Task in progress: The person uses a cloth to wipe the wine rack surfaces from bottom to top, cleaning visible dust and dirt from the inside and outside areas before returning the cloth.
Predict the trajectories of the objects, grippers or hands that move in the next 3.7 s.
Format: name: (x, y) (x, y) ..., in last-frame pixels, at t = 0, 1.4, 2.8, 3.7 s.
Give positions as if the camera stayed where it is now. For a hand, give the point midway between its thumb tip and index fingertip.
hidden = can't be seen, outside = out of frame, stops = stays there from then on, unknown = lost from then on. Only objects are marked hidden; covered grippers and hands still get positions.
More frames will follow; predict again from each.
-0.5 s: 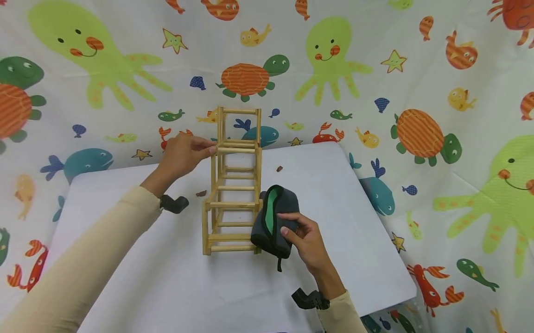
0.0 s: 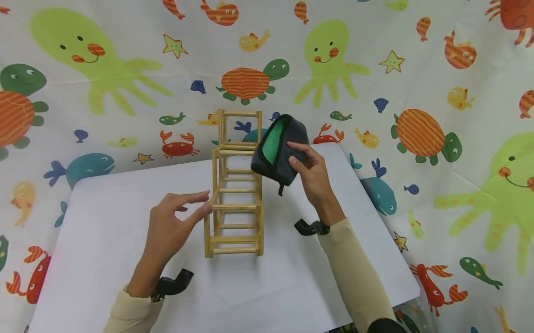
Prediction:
wooden lattice wine rack: (236, 184) (219, 179) (216, 165) (216, 163)
dark gray and green cloth: (279, 150) (278, 124) (303, 161) (309, 170)
left hand: (204, 196) (202, 209) (157, 166) (157, 167)
right hand: (281, 153) (275, 120) (302, 153) (306, 164)

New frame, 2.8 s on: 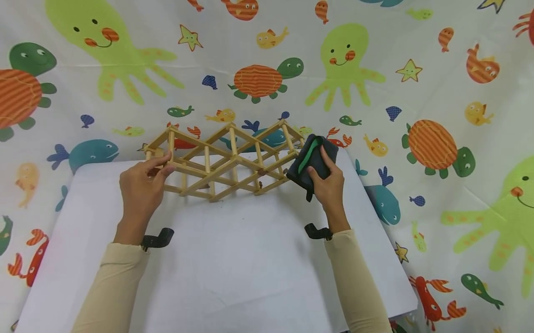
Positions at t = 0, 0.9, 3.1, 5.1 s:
dark gray and green cloth: (312, 164) (317, 174) (281, 172) (251, 209)
right hand: (312, 156) (314, 167) (273, 170) (244, 197)

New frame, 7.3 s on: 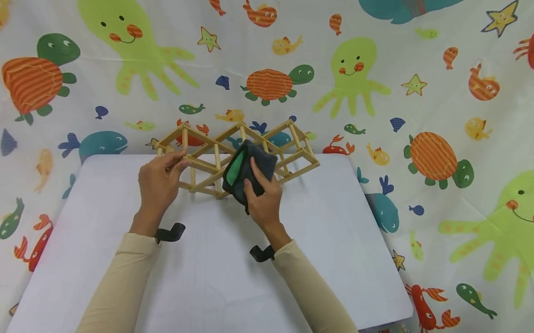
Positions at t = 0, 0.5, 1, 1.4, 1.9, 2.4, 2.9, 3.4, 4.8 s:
dark gray and green cloth: (249, 173) (245, 177) (233, 186) (218, 203) (194, 172) (211, 177) (216, 191) (247, 170) (185, 191)
left hand: (182, 155) (181, 155) (182, 141) (188, 140) stops
right hand: (246, 169) (237, 175) (227, 183) (211, 196) (189, 166) (203, 172) (212, 187) (242, 170) (174, 193)

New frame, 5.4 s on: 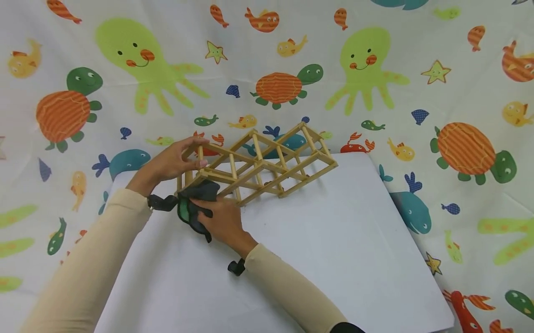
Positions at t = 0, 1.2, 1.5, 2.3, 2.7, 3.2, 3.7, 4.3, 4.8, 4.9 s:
dark gray and green cloth: (197, 205) (234, 197) (227, 211) (223, 184) (248, 202) (253, 213) (258, 200) (234, 202) (223, 209) (220, 213)
right hand: (190, 207) (228, 197) (224, 206) (218, 189) (242, 200) (245, 204) (251, 195) (226, 201) (215, 205) (211, 209)

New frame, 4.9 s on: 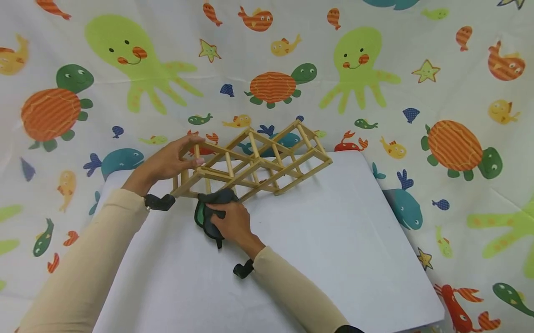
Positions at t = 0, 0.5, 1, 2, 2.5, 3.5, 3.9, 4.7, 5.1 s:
dark gray and green cloth: (215, 212) (228, 207) (245, 207) (295, 185) (288, 188) (275, 195) (261, 203) (231, 220) (265, 205)
right hand: (206, 208) (220, 202) (239, 205) (289, 183) unknown

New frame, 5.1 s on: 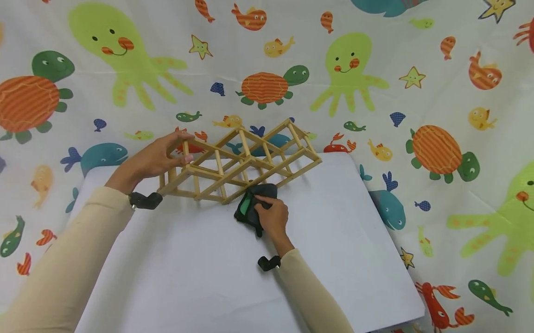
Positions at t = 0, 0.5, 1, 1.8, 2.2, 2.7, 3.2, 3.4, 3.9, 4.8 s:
dark gray and green cloth: (255, 205) (235, 193) (240, 190) (263, 192) (265, 194) (296, 192) (310, 173) (278, 199) (307, 163) (347, 145)
right hand: (247, 201) (230, 187) (235, 186) (259, 193) (259, 193) (292, 192) (301, 173) (274, 197) (302, 163) (334, 144)

